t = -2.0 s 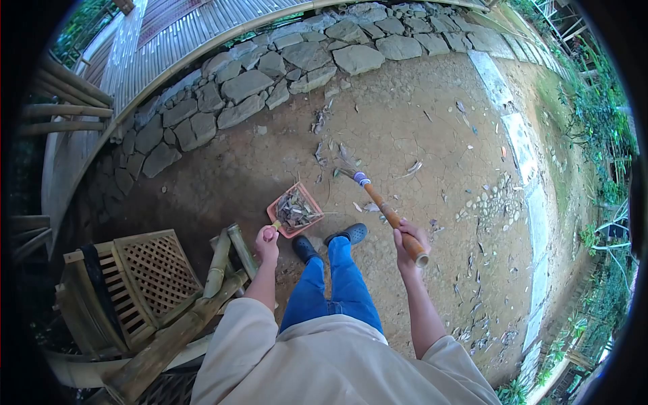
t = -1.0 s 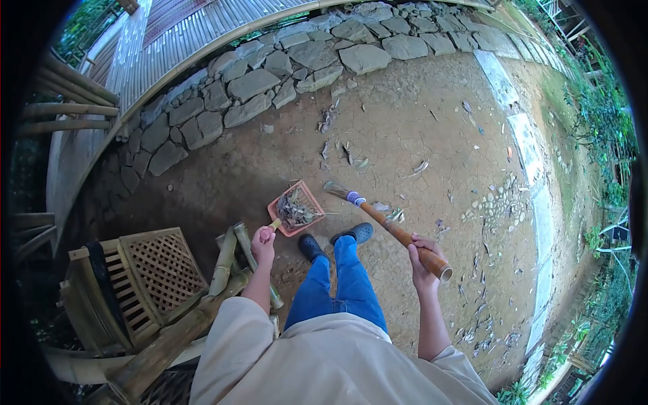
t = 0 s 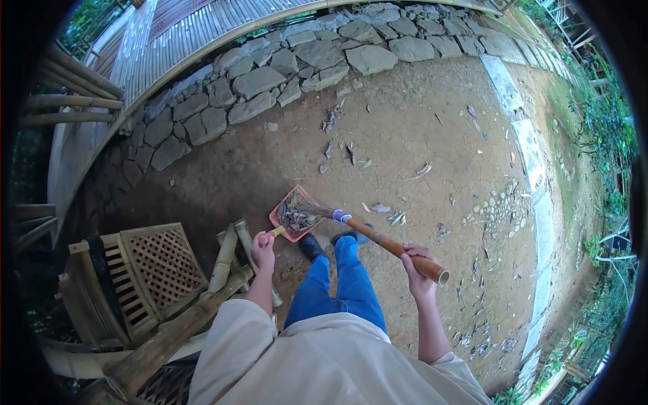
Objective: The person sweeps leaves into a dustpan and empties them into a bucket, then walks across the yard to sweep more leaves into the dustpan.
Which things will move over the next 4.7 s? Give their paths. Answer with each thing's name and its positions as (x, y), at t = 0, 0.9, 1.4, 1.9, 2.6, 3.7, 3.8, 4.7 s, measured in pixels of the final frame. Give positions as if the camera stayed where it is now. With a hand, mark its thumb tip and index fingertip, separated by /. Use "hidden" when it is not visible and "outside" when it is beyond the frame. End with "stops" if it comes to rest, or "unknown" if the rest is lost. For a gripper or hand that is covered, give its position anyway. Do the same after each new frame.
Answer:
orange dustpan with long handle: (295, 215) (273, 214) (273, 214) (279, 220) (281, 220) (338, 220) (340, 221) (350, 230)
stick broom with bamboo handle: (372, 235) (328, 206) (344, 222) (359, 220) (348, 236) (423, 260) (416, 266) (444, 270)
pile of dry leaves: (298, 214) (275, 212) (275, 213) (281, 220) (284, 218) (342, 219) (342, 221) (352, 229)
left hand: (272, 237)/(265, 232) (260, 238)/(252, 234) (257, 243)/(250, 239) (258, 246)/(252, 240) (260, 241)/(254, 236) (319, 236)/(314, 228) (320, 238)/(315, 229) (329, 246)/(325, 237)
right hand: (403, 256)/(408, 254) (344, 231)/(347, 227) (377, 248)/(382, 245) (383, 249)/(388, 248) (383, 263)/(388, 261) (427, 286)/(431, 286) (426, 292)/(430, 292) (446, 293)/(450, 293)

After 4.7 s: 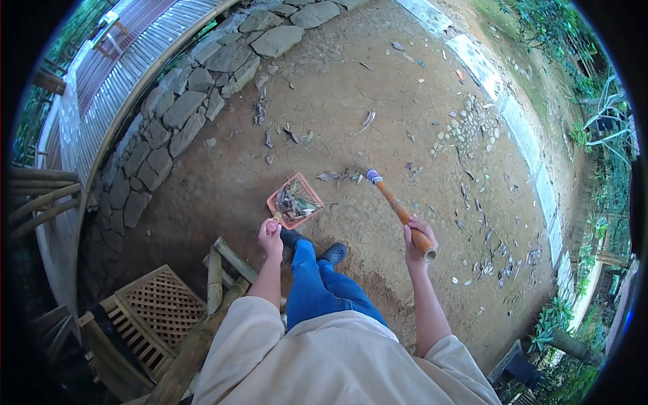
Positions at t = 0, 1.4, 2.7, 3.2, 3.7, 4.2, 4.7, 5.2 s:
orange dustpan with long handle: (294, 202) (320, 192) (285, 202) (282, 204) (295, 197) (285, 202) (281, 225) (276, 230)
stick broom with bamboo handle: (393, 201) (426, 207) (383, 212) (371, 224) (402, 210) (392, 202) (369, 218) (356, 261)
pile of dry leaves: (296, 200) (322, 191) (288, 199) (285, 202) (298, 194) (288, 199) (283, 223) (278, 228)
left hand: (280, 226)/(272, 219) (301, 209)/(295, 201) (264, 225)/(257, 218) (263, 224)/(256, 218) (268, 219)/(261, 213) (259, 223)/(252, 217) (260, 246)/(253, 240) (254, 254)/(247, 249)
right hand: (408, 226)/(411, 224) (439, 235)/(443, 234) (399, 240)/(403, 238) (405, 252)/(409, 248) (427, 239)/(431, 236) (413, 226)/(418, 223) (384, 240)/(389, 236) (386, 287)/(391, 285)

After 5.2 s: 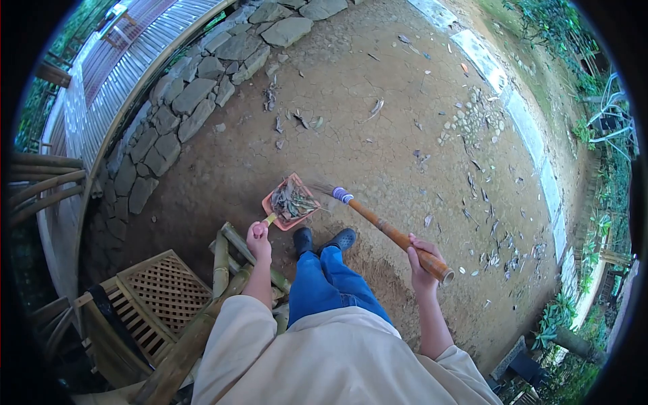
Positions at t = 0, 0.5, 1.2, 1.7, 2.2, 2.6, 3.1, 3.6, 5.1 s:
orange dustpan with long handle: (290, 204) (285, 206) (292, 201) (331, 177) (361, 153) (360, 135) (360, 129) (346, 127) (309, 133)
stick broom with bamboo handle: (377, 222) (377, 220) (374, 224) (448, 211) (469, 173) (452, 129) (457, 126) (439, 101) (383, 71)
pile of dry leaves: (292, 201) (288, 204) (295, 199) (334, 174) (364, 151) (363, 134) (363, 128) (348, 124) (309, 129)
left hand: (266, 228)/(259, 223) (266, 230)/(259, 223) (269, 223)/(261, 217) (298, 193)/(289, 186) (330, 165)/(322, 157) (339, 146)/(331, 140) (338, 146)/(330, 139) (326, 155)/(316, 151) (309, 156)/(298, 156)
right hand: (407, 249)/(413, 246) (394, 246)/(398, 245) (402, 255)/(408, 253) (464, 241)/(471, 240) (477, 200)/(484, 199) (458, 153)/(463, 151) (480, 153)/(484, 149) (464, 121)/(467, 117) (404, 82)/(406, 78)

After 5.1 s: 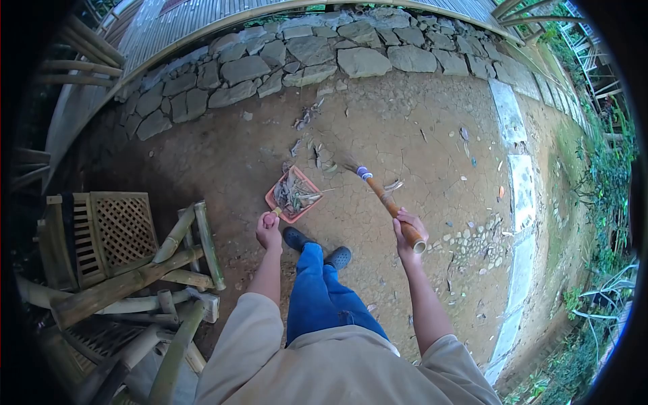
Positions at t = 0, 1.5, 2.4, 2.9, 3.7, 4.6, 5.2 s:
orange dustpan with long handle: (292, 196) (275, 195) (258, 203) (254, 203) (261, 200) (287, 208) (416, 229)
stick broom with bamboo handle: (383, 196) (338, 192) (305, 169) (306, 200) (303, 183) (440, 243) (528, 311)
pile of dry leaves: (294, 193) (277, 192) (259, 199) (254, 200) (262, 195) (291, 201) (422, 226)
left hand: (278, 219)/(269, 212) (265, 224)/(257, 219) (246, 232)/(238, 229) (243, 232)/(235, 228) (253, 235)/(242, 231) (258, 230)/(247, 224) (364, 223)/(355, 208)
right hand: (395, 221)/(400, 218) (365, 208)/(369, 203) (328, 192)/(330, 188) (342, 219)/(344, 215) (328, 208)/(329, 204) (476, 272)/(485, 272) (525, 329)/(528, 331)

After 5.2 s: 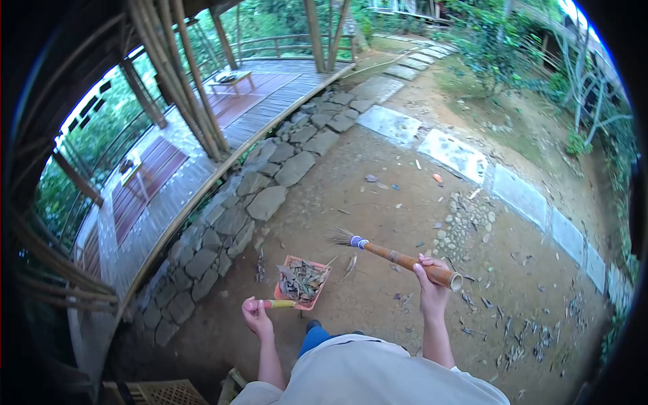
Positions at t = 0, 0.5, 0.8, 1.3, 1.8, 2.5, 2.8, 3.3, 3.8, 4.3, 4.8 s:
orange dustpan with long handle: (300, 285) (338, 250) (361, 243) (433, 278) (505, 328) (567, 341) (581, 351) hidden hidden hidden hidden
stick broom with bamboo handle: (393, 256) (446, 275) (448, 307) (477, 366) outside outside hidden hidden hidden hidden hidden
pile of dry leaves: (302, 280) (342, 248) (365, 241) (437, 278) (507, 328) (570, 342) (583, 352) hidden hidden hidden hidden
left hand: (261, 302)/(252, 298) (299, 244)/(293, 236) (328, 232)/(325, 223) (414, 252)/(413, 242) (497, 290)/(499, 281) (567, 321)/(570, 315) (583, 331)/(585, 326) (595, 350)/(596, 346) unknown
right hand: (416, 266)/(424, 263) (457, 289)/(469, 287) (453, 321)/(469, 319) (482, 376)/(493, 378) outside unknown

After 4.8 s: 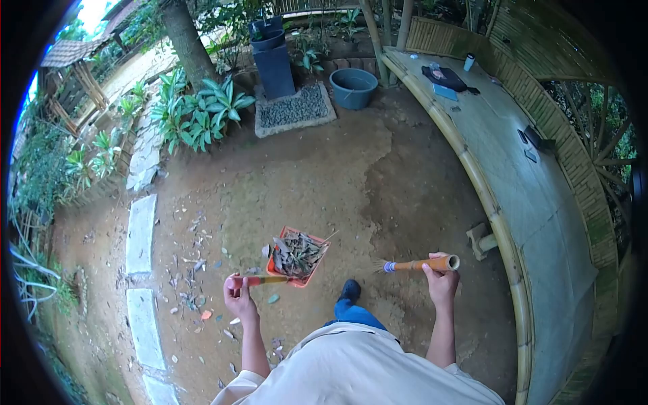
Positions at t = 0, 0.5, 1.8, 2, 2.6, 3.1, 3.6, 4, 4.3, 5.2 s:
orange dustpan with long handle: (296, 258) (306, 161) (325, 34) (329, 30) (341, 26) (345, 33) (347, 25) (347, 31) stops
stick broom with bamboo handle: (412, 265) (399, 157) (369, 42) (367, 38) (357, 27) stops
pile of dry leaves: (297, 254) (310, 131) (330, 12) (333, 8) (340, 10) stops
left hand: (245, 280)/(236, 275) (263, 174)/(254, 170) (306, 30)/(303, 29) (315, 26)/(313, 24) (338, 26)/(339, 23) (345, 34)/(346, 32) stops
right hand: (425, 267)/(434, 257) (410, 158)/(415, 150) (372, 41)/(376, 39) (371, 37)/(374, 35) (356, 27)/(360, 27) stops

